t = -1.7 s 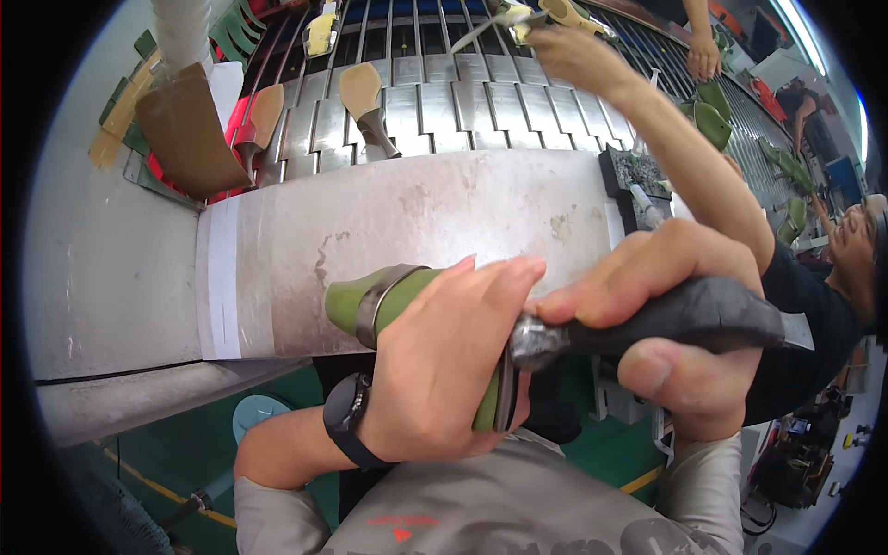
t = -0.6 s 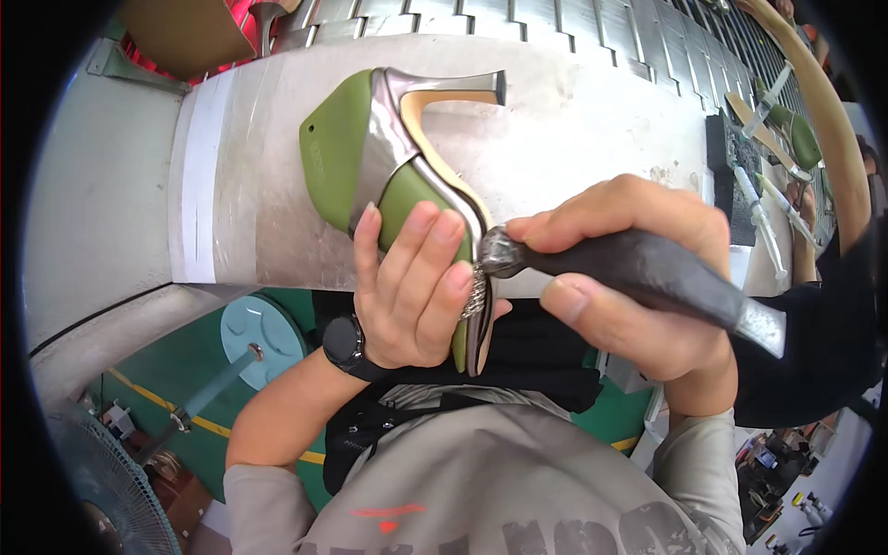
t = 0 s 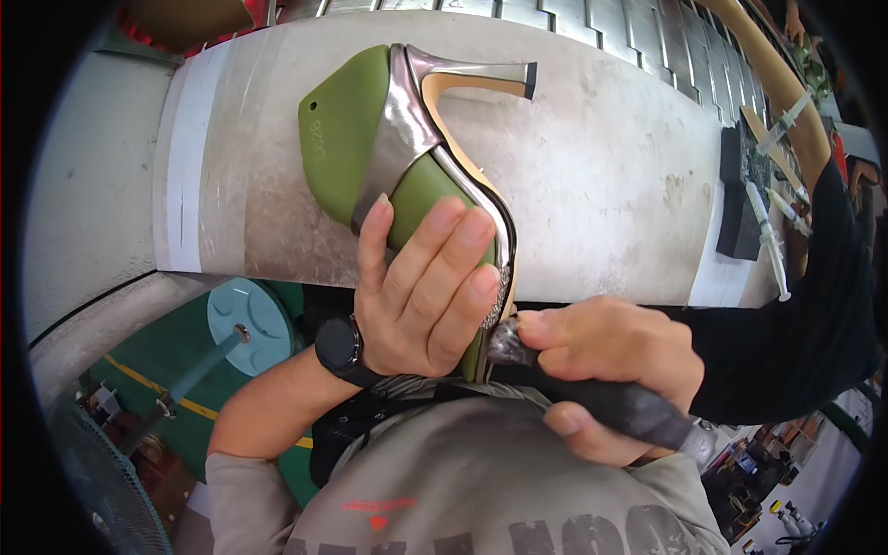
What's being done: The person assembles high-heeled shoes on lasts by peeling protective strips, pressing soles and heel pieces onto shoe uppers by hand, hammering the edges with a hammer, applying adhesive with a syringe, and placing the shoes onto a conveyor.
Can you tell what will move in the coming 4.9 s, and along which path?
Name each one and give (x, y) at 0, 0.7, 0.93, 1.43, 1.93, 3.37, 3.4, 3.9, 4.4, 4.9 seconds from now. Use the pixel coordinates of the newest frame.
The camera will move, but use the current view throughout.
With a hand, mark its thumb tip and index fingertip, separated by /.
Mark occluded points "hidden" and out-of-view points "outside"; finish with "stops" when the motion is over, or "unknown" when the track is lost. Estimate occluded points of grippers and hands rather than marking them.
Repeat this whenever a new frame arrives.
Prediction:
cobbler's hammer: (610, 395) (663, 341) (649, 240) (641, 309) (668, 312) (622, 98) (609, 89) (684, 114) (577, 99) (599, 121)
left hand: (480, 286)/(492, 258) (519, 300)/(497, 254) (519, 301)/(484, 245) (491, 281)/(493, 251) (501, 318)/(514, 290) (500, 318)/(505, 294) (500, 314)/(504, 289) (386, 86)/(391, 36) (403, 97)/(414, 56) (392, 95)/(404, 56)
right hand: (540, 413)/(549, 357) (791, 409)/(770, 332) (634, 231)/(617, 196) (583, 309)/(599, 255) (603, 323)/(613, 264) (518, 96)/(518, 108) (496, 86)/(497, 97) (748, 26)/(653, 24) outside/(510, 35) (561, 7)/(524, 68)

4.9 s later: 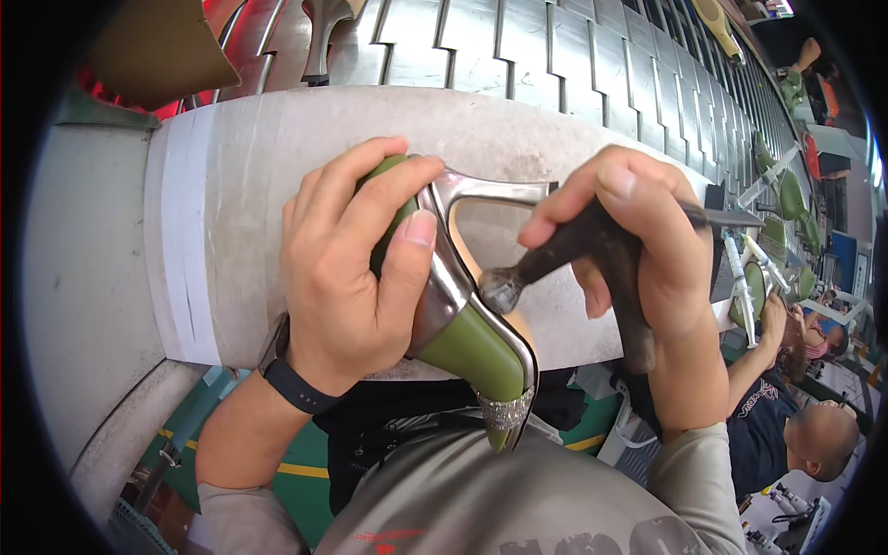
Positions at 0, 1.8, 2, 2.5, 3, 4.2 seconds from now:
high-heeled shoe on green last: (447, 298) (470, 337) (485, 353) (499, 361) (494, 369) (508, 364)
cobbler's hammer: (610, 239) (638, 236) stops
green-tipped glue syringe: (740, 284) (740, 284) (740, 284) (579, 436) (569, 430) (607, 460)
left hand: (418, 219)/(424, 165) (473, 272)/(480, 215) (493, 298)/(500, 243) (500, 309)/(508, 248) (499, 309)/(510, 257) (508, 302)/(525, 248)
right hand: (609, 159)/(556, 208) (682, 319)/(693, 287) (728, 295)/(740, 254) (569, 543)/(568, 438) (563, 551)/(557, 437) outside/(604, 453)

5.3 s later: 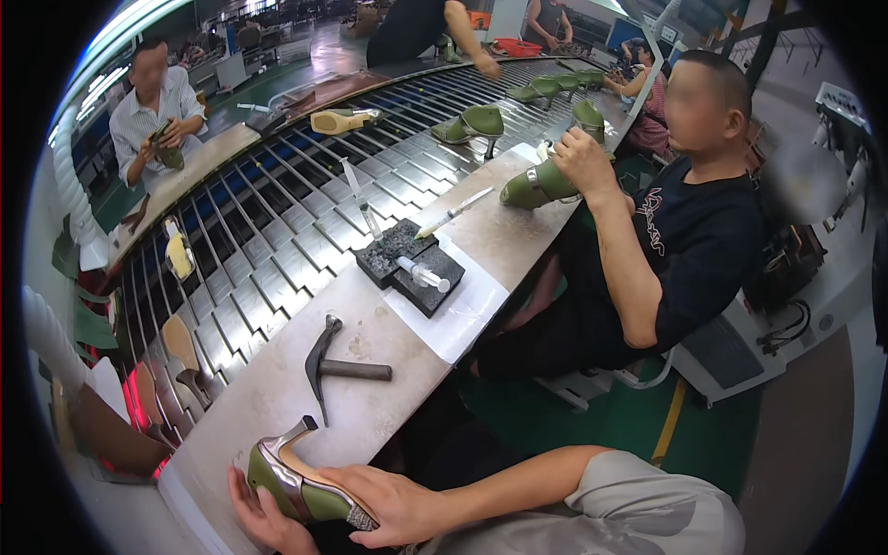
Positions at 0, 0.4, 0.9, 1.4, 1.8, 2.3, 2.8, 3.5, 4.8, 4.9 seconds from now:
high-heeled shoe on green last: (305, 488) (261, 529) (166, 522) (167, 533) stops
tan sole with metallic heel: (185, 357) (185, 357) (185, 357) (180, 351) (248, 303) (243, 293) (239, 318) (246, 406) stops
shoe upper on green last with yellow underside: (178, 251) (178, 251) (178, 251) (178, 251) (178, 251) (176, 243) (200, 448) (183, 509) (256, 467) (256, 465)
left hand: (255, 488)/(236, 466) (257, 546)/(253, 520) (169, 515)/(155, 505) (205, 380)/(192, 388) (232, 307)/(232, 318) (195, 255)/(160, 256) (226, 504)/(162, 474) (122, 519)/(123, 485) (168, 437)/(199, 410) (168, 437)/(199, 412)
right hand: (355, 524)/(324, 462) outside/(285, 506) (336, 347)/(319, 326) (245, 364)/(246, 355) (252, 313)/(259, 311) (264, 317)/(258, 312) (248, 341)/(249, 322) (294, 441)/(271, 428) (270, 429)/(291, 438) (269, 430)/(290, 440)

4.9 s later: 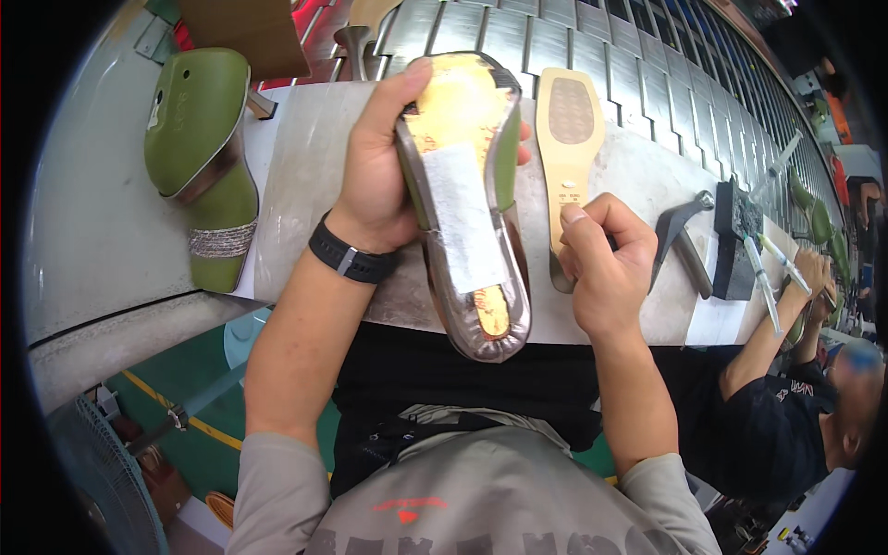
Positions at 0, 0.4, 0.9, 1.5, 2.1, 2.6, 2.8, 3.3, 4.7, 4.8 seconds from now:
tan sole with metallic heel: (569, 166) (563, 159) (602, 274) (666, 347) (586, 489) (588, 545) (589, 549) (610, 513) (667, 470) (615, 541)
shoe upper on green last with yellow underside: (465, 201) (480, 208) (452, 208) (658, 367) (602, 403) (560, 418) (561, 420) (559, 414) (601, 361) (560, 439)
left hand: (413, 55)/(505, 86) (423, 59)/(508, 87) (372, 88)/(498, 84) (646, 375)/(703, 165) (610, 433)/(649, 186) outside/(681, 358) outside/(689, 375) (613, 502)/(696, 345) (631, 488)/(703, 248) (546, 553)/(658, 413)
right hand: (561, 206)/(570, 243) (572, 210)/(579, 245) (628, 371)/(625, 358) (613, 354)/(608, 332) (565, 463)/(521, 429) (544, 473)/(515, 453) (541, 473)/(515, 453) (576, 471)/(540, 452) (684, 404)/(623, 379) (614, 455)/(583, 437)

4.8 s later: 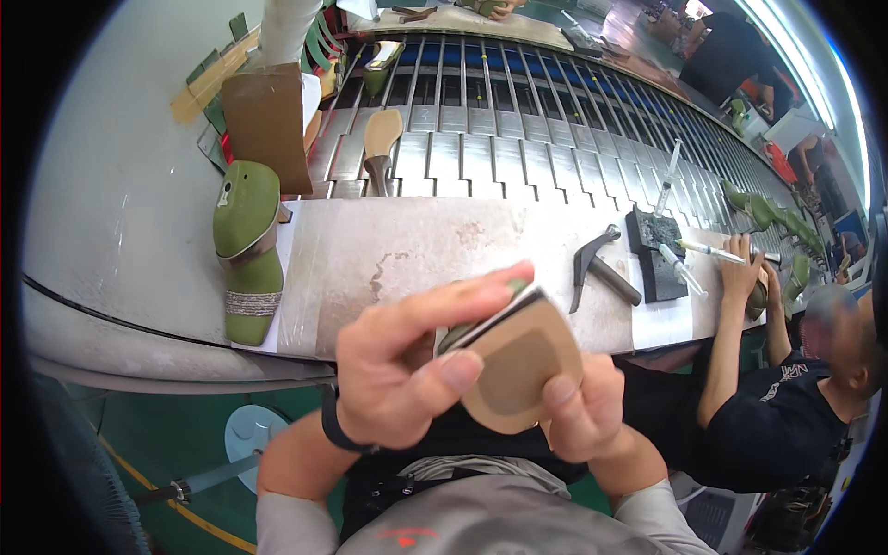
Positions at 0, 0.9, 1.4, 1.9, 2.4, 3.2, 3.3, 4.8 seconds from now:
tan sole with metallic heel: (519, 369) (402, 387) (514, 265) (509, 258) (491, 280) (514, 330) (514, 327) (523, 304)
shoe upper on green last with yellow underside: (472, 326) (439, 332) (467, 287) (463, 281) (517, 328) (485, 314) stops
left hand: (467, 365)/(501, 280) (402, 331)/(362, 311) (504, 133)/(516, 110) (504, 124)/(514, 116) (492, 159)/(530, 141) (476, 200)/(508, 246) (469, 199)/(507, 244) (517, 205)/(520, 223)
right hand: (542, 378)/(530, 393) (443, 408)/(469, 409) (548, 277)/(521, 298) (525, 256)/(506, 284) (504, 216)/(517, 172) (521, 302)/(528, 252) (518, 303)/(522, 262) (523, 242)/(541, 236)

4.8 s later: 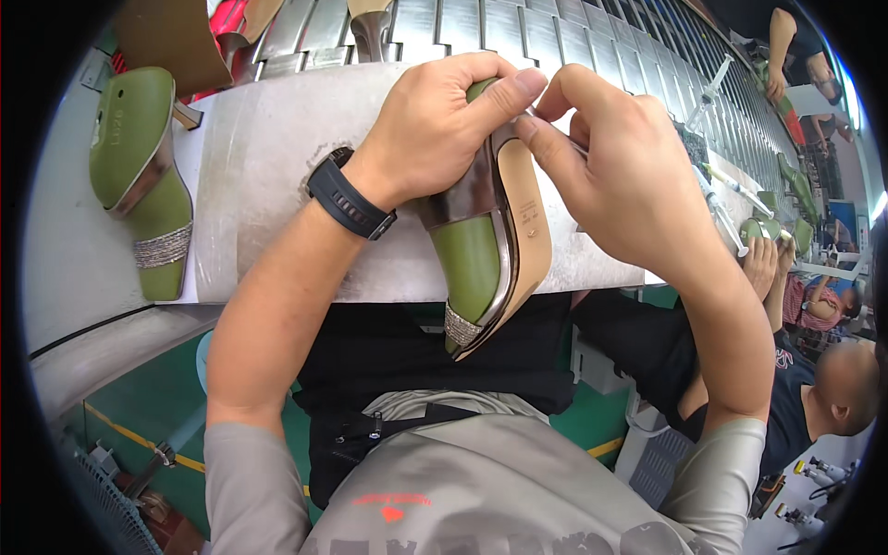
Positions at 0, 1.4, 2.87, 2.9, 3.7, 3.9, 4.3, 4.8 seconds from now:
tan sole with metallic heel: (524, 222) (538, 225) (434, 162) (427, 175) (396, 280) (399, 285) (426, 250) (418, 243)
shoe upper on green last with yellow underside: (469, 229) (479, 231) (434, 210) (436, 223) (394, 217) (395, 215) (414, 184) (417, 175)
left hand: (529, 74)/(526, 102) (549, 76)/(529, 102) (394, 161)/(336, 97) (386, 205)/(317, 135) (425, 316)/(381, 225) (428, 319)/(387, 236) (425, 265)/(402, 192) (432, 266)/(419, 181)
right hand: (534, 131)/(562, 125) (507, 163)/(494, 151) (455, 176)/(482, 114) (454, 195)/(475, 122) (414, 278)/(416, 198) (413, 280)/(418, 206) (444, 238)/(438, 165) (438, 229)/(437, 152)

